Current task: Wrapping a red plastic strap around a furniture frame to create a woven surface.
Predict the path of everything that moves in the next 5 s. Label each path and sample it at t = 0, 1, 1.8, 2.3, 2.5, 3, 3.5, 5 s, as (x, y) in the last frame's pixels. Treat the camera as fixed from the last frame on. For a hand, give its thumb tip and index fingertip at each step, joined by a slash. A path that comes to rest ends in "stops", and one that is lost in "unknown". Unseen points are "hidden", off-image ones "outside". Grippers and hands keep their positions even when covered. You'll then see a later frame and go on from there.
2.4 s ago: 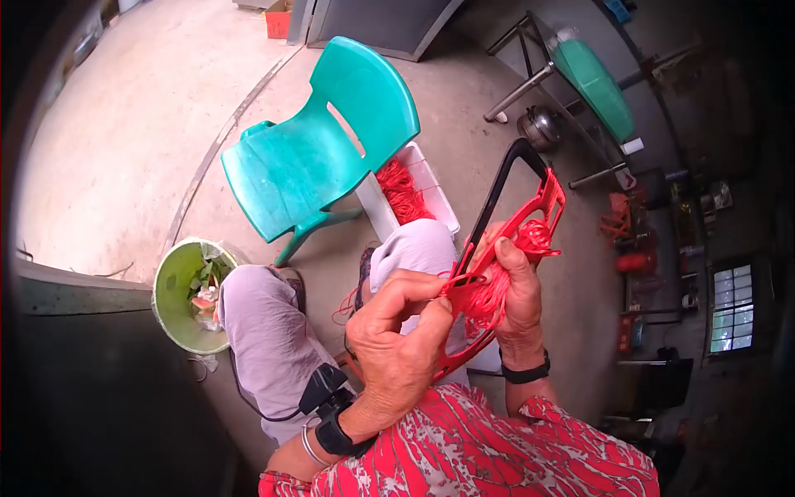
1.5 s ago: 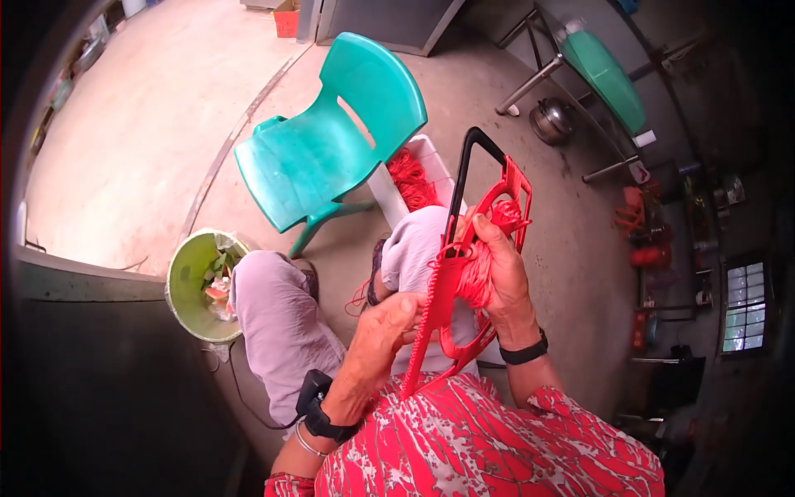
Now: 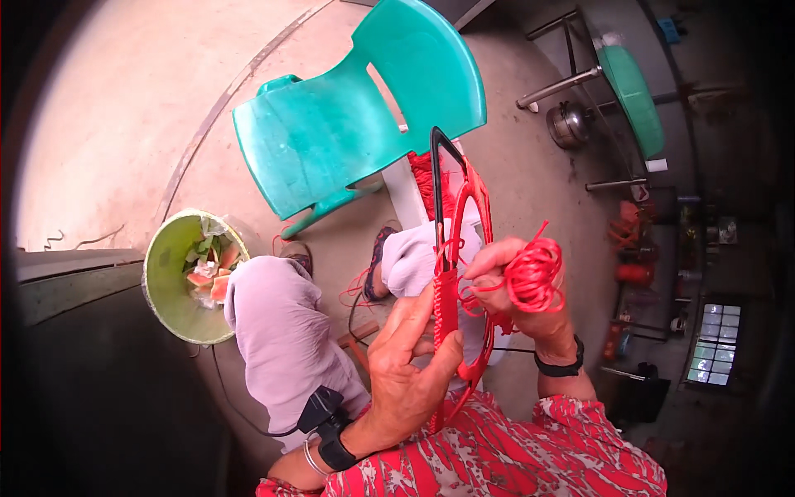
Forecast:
black metal frame wrapped in red strap: (457, 273) (498, 266) (582, 327) (613, 413) (625, 445) outside (473, 455) (405, 293)
bundle of red plastic strap: (530, 280) (558, 308) (601, 329) (654, 378) (667, 400) (674, 477) (564, 391) (539, 323)
left hand: (461, 337)/(443, 285) (486, 349)/(488, 291) (526, 407)/(566, 372) (554, 462)/(574, 438) (561, 489)/(589, 482) outside (440, 496)/(482, 448) (428, 321)/(437, 313)
right hand: (468, 288)/(470, 273) (502, 311)/(500, 277) (604, 297)/(576, 298) (669, 362)/(645, 366) (682, 393)/(658, 393) outside (551, 398)/(510, 399) (497, 346)/(493, 297)

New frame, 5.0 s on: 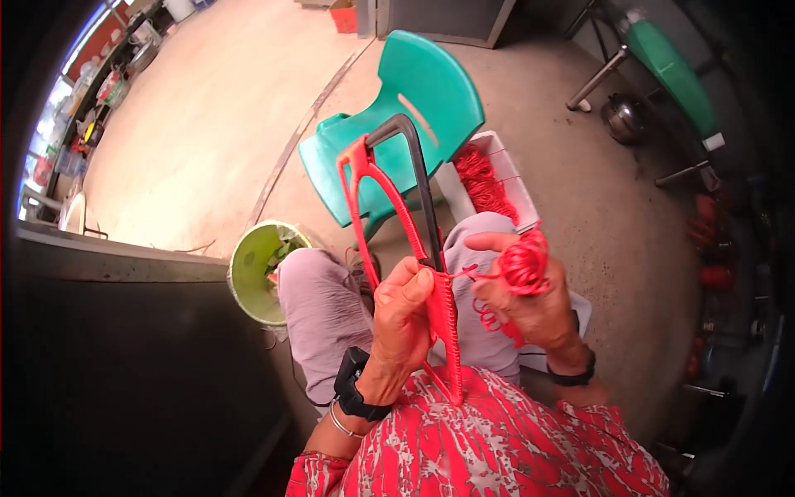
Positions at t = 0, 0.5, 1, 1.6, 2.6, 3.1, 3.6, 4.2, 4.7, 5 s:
black metal frame wrapped in red strap: (400, 248) (447, 230) (314, 317) (311, 318) (323, 313) (326, 309) (328, 310) (334, 319) (330, 320) (322, 321)
bundle of red plastic strap: (522, 273) (601, 312) (466, 308) (464, 312) (489, 296) (490, 300) (488, 302) (477, 288) (617, 254) (688, 227)
left hand: (418, 270)/(433, 269) (530, 286)/(525, 268) (403, 310)/(401, 306) (403, 316)/(413, 301) (393, 322)/(388, 306) (396, 339)/(401, 332) (396, 316)/(391, 303) (402, 298)/(411, 297) (396, 292)/(405, 288) (395, 285)/(394, 285)
right hand: (473, 290)/(474, 250) (545, 315)/(551, 283) (437, 313)/(429, 304) (439, 306)/(436, 314) (458, 301)/(462, 306) (455, 310)/(461, 317) (458, 307)/(466, 315) (457, 282)/(462, 289) (674, 187)/(657, 205) (742, 198)/(729, 207)

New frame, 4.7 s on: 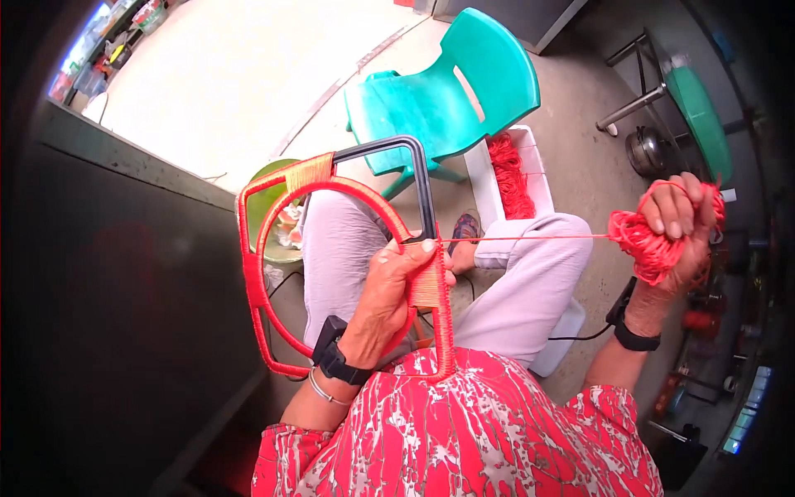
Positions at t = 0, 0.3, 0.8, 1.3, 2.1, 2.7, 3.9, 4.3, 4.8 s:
black metal frame wrapped in red strap: (344, 261) (332, 264) (338, 261) (345, 254) (355, 249) (349, 255) (355, 253) stops
bundle of red plastic strap: (656, 236) (713, 232) (514, 189) (387, 226) (372, 233) (386, 231) (543, 208) (579, 202) (600, 190)
left hand: (425, 241)/(433, 241) (422, 238)/(419, 239) (396, 234)/(403, 232) (397, 232)/(406, 222) (371, 233)/(376, 229) (398, 242)/(391, 225) (415, 232)/(426, 229) (413, 235)/(427, 236) (414, 235)/(433, 238)
right hand: (709, 184)/(696, 195) (760, 214)/(749, 218) (505, 184)/(501, 169) (407, 243)/(393, 220) (449, 223)/(439, 207) (412, 242)/(396, 219) (541, 185)/(535, 192) (571, 187)/(571, 187) (589, 181)/(589, 177)

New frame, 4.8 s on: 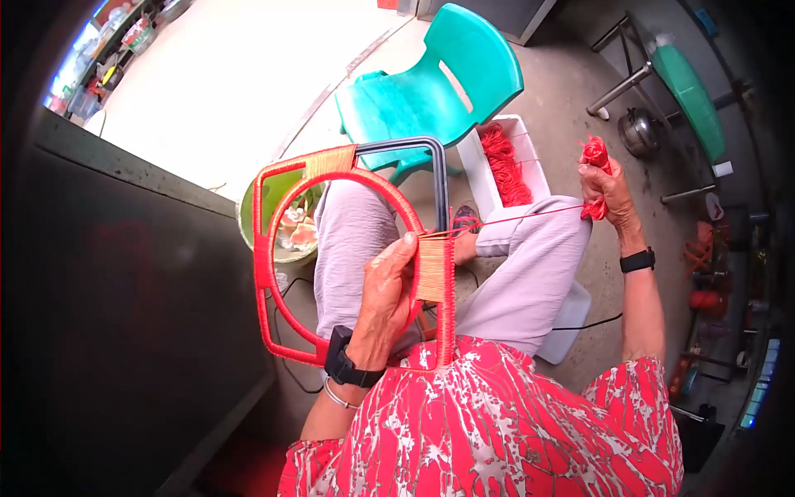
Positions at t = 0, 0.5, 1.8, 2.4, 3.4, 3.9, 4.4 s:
black metal frame wrapped in red strap: (353, 255) (356, 253) (363, 249) (359, 244) (364, 237) (367, 230) (365, 227)
bundle of red plastic strap: (595, 178) (614, 186) (517, 254) (509, 256) (526, 235) (519, 243) (519, 246)
left hand: (407, 236)/(427, 237) (409, 239)/(428, 238) (411, 246)/(427, 248) (397, 242)/(417, 241) (394, 252)/(417, 249) (420, 248)/(437, 252) (452, 260)/(446, 258)
right hand: (584, 169)/(584, 165) (606, 175)/(604, 169) (507, 243)/(511, 257) (496, 250)/(502, 262) (521, 214)/(515, 231) (519, 218)/(521, 235) (509, 229)/(512, 247)

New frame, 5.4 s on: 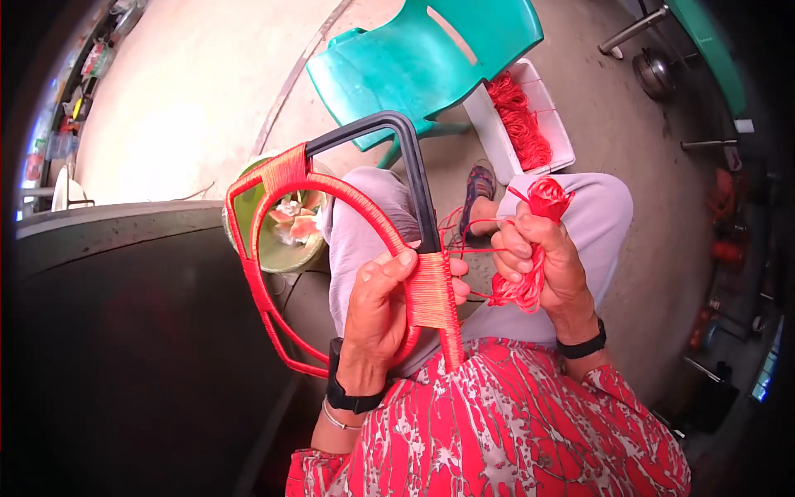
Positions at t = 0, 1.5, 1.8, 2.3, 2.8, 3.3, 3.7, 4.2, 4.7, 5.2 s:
black metal frame wrapped in red strap: (340, 248) (338, 258) (340, 263) (343, 262) (343, 266) (345, 263) (350, 262) (348, 255) (356, 248) (351, 251)
bundle of red plastic strap: (533, 241) (540, 221) (571, 187) (467, 232) (467, 235) (463, 231) (499, 194) (401, 240) (411, 243) (403, 236)
left hand: (403, 249)/(433, 249) (438, 249)/(432, 238) (407, 244)/(429, 238) (400, 245)/(421, 241) (406, 254)/(426, 248) (401, 242)/(413, 234) (418, 250)/(432, 235) (436, 245)/(438, 230) (453, 252)/(447, 231) (443, 248)/(434, 229)
right hand: (525, 217)/(528, 231) (531, 196)/(529, 213) (550, 169)/(542, 168) (435, 237)/(446, 241) (440, 240)/(449, 248) (438, 239)/(449, 247) (465, 215)/(475, 193) (425, 237)/(418, 219) (436, 234)/(427, 223) (433, 236)/(421, 221)

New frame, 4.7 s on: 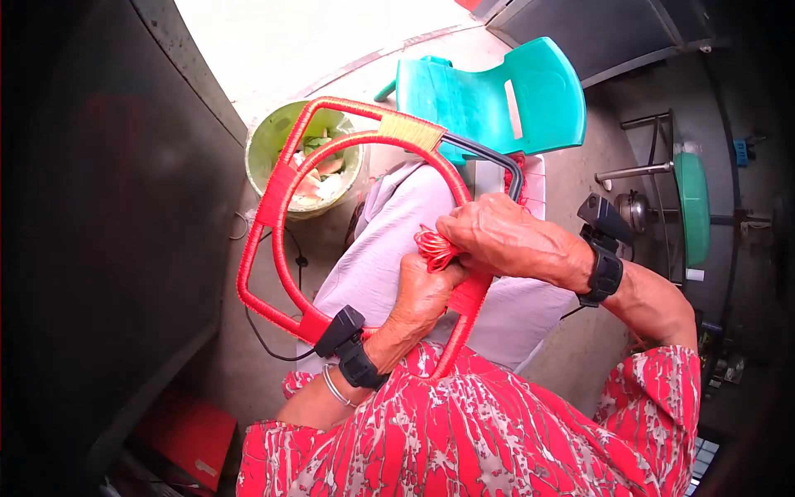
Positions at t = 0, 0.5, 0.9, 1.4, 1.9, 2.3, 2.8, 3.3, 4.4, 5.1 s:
black metal frame wrapped in red strap: (373, 230) (371, 229) (368, 228) (390, 225) (418, 201) (421, 179) (421, 170) (423, 180) (418, 184) (408, 194)
bundle of red plastic strap: (439, 246) (438, 236) (477, 184) (536, 215) (572, 253) (574, 252) (574, 250) (572, 255) (562, 254) (530, 273)
left hand: (467, 271)/(466, 252) (462, 263)/(461, 244) (461, 256)/(455, 236) (468, 268)/(459, 248) (497, 174)/(500, 165) (498, 160)/(502, 163) (495, 161)/(502, 175) (506, 182)/(511, 184) (492, 174)/(501, 187) (494, 199)/(499, 207)
right hand: (464, 248)/(464, 235) (463, 248)/(465, 229) (467, 227)/(454, 200) (514, 209)/(502, 197) (546, 256)/(529, 232) (555, 258)/(534, 240) (550, 250)/(534, 242) (554, 252)/(530, 266) (542, 251)/(525, 239) (507, 269)/(491, 259)

